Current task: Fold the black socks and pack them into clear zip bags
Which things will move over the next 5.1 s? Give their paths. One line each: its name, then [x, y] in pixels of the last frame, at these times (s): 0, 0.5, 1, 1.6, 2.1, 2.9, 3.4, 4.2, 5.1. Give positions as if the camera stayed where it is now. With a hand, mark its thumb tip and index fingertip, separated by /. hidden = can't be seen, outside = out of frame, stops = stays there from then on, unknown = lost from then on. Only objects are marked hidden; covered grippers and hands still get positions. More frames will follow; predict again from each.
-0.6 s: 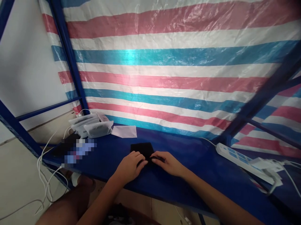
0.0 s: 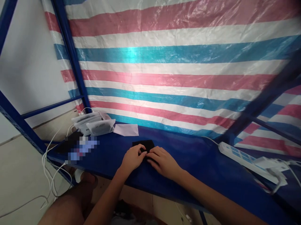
black socks: [143, 146] [142, 146] [143, 145] [148, 151] [147, 149] [144, 142] [155, 133] [156, 135] [155, 136]
left hand: [146, 153]/[145, 150] [144, 157]/[147, 152] [141, 147]/[145, 144] [145, 157]/[146, 150] [142, 148]/[143, 145] [141, 148]/[139, 140] [140, 134]/[140, 133] [132, 141]/[136, 137] [135, 141]/[138, 139]
right hand: [151, 161]/[147, 156] [148, 153]/[147, 150] [149, 149]/[144, 145] [149, 154]/[147, 149] [147, 156]/[144, 143] [146, 151]/[143, 137] [155, 140]/[158, 132] stops

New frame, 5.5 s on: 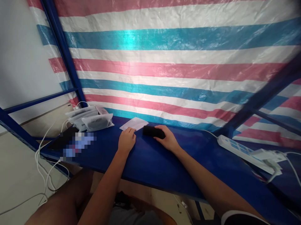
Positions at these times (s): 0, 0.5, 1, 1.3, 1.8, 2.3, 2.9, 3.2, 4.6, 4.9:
black socks: [154, 132] [146, 140] [145, 143] [146, 142] [153, 135] [152, 136] [151, 135] [151, 136] [150, 134] [148, 137]
clear zip bag: [134, 124] [143, 125] [145, 130] [145, 129] [138, 127] [141, 130] [139, 128] [138, 128] [143, 129] [140, 133]
left hand: [133, 134]/[137, 131] [135, 131]/[137, 127] [142, 135]/[144, 134] [142, 136]/[144, 135] [126, 128]/[128, 126] [136, 132]/[137, 131] [128, 133]/[133, 132] [127, 132]/[132, 125] [141, 138]/[144, 129] [139, 142]/[144, 131]
right hand: [155, 138]/[154, 128] [150, 145]/[145, 135] [147, 149]/[142, 138] [147, 148]/[143, 137] [156, 139]/[153, 130] [156, 140]/[151, 130] [155, 140]/[151, 130] [155, 141]/[150, 133] [149, 138]/[148, 130] [147, 142]/[146, 132]

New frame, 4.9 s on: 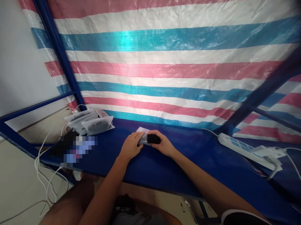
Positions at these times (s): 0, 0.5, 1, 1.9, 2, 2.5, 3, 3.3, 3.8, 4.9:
black socks: [150, 139] [149, 136] [148, 136] [146, 135] [146, 135] [141, 134] [137, 133] [136, 134] [138, 134] [144, 131]
clear zip bag: [142, 135] [144, 136] [145, 138] [141, 133] [141, 133] [140, 132] [137, 132] [137, 131] [138, 132] [144, 131]
left hand: [141, 144]/[146, 133] [143, 142]/[147, 134] [145, 143]/[155, 140] [147, 141]/[150, 136] [148, 141]/[149, 136] [145, 141]/[147, 136] [147, 141]/[149, 138] [145, 140]/[149, 139] [146, 139]/[147, 139] [141, 139]/[144, 138]
right hand: [150, 144]/[148, 134] [152, 140]/[152, 132] [152, 138]/[149, 134] [152, 138]/[147, 131] [152, 138]/[146, 131] [151, 141]/[146, 137] [150, 139]/[149, 136] [151, 139]/[149, 136] [152, 138]/[151, 134] [154, 137]/[151, 137]

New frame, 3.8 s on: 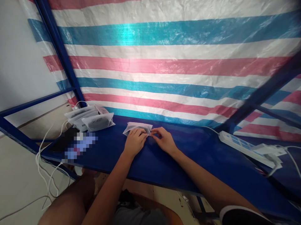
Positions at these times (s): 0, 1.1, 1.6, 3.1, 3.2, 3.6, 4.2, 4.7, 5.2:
black socks: [139, 131] [145, 128] [142, 129] [108, 130] stops
clear zip bag: [138, 129] [145, 128] [142, 128] [108, 130] stops
clear zip bag: [76, 112] [76, 112] [76, 112] hidden [79, 107] [115, 88] [147, 126] [152, 128] [152, 129]
black socks: hidden hidden hidden hidden [78, 109] [113, 92] [147, 128] [150, 130] [149, 130]
left hand: [146, 136]/[147, 136] [141, 136]/[145, 135] [133, 132]/[136, 130] unknown
right hand: [152, 135]/[151, 131] [155, 134]/[151, 134] [156, 133]/[154, 126] [152, 136]/[149, 133] [152, 136]/[149, 133] [153, 133]/[158, 119] [159, 127]/[158, 124] [149, 139]/[145, 133] [148, 139]/[146, 139]

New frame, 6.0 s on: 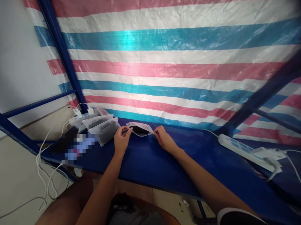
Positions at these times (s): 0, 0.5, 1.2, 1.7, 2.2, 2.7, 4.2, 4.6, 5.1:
clear zip bag: [140, 129] [141, 131] [143, 132] [149, 134] [142, 130] [136, 130] [140, 125] [139, 131] [138, 129]
black socks: [140, 130] [139, 133] [147, 134] [148, 134] [154, 130] [155, 132] [153, 135] [156, 134] [152, 140]
left hand: [131, 129]/[129, 128] [131, 133]/[133, 132] [132, 132]/[129, 123] [140, 134]/[138, 126] [132, 130]/[133, 132] [129, 128]/[131, 130] [143, 142]/[145, 133] [138, 139]/[145, 134] [134, 134]/[137, 129]
right hand: [155, 134]/[153, 134] [149, 140]/[143, 135] [153, 133]/[153, 124] [152, 136]/[147, 132] [154, 132]/[152, 129] [159, 130]/[153, 129] [156, 132]/[151, 132] [158, 131]/[152, 132] [155, 145]/[150, 133]

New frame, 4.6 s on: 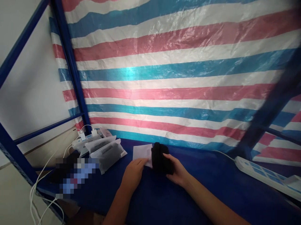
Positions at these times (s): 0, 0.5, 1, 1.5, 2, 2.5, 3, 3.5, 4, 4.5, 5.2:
clear zip bag: [142, 154] [141, 152] [145, 155] [144, 154] [140, 154] [130, 155] [138, 161] [137, 157] [137, 160] [139, 165] [140, 165]
black socks: [161, 159] [157, 166] [153, 174] [153, 174] [161, 159] [161, 158] [161, 157] [158, 164] [155, 166] [164, 154] [174, 161]
left hand: [141, 165]/[149, 159] [137, 158]/[140, 153] [145, 164]/[149, 163] [144, 164]/[149, 163] [133, 158]/[136, 155] [119, 154]/[115, 147] [131, 160]/[130, 154] [139, 165]/[139, 160] [141, 167]/[138, 164] [137, 165]/[134, 166] [141, 167]/[142, 163]
right hand: [162, 155]/[156, 155] [161, 172]/[154, 158] [161, 180]/[146, 164] [162, 179]/[146, 164] [163, 163]/[156, 153] [163, 161]/[158, 149] [164, 153]/[161, 149] [164, 153]/[163, 150] [161, 188]/[154, 165] [181, 145]/[179, 147] [173, 161]/[173, 158]

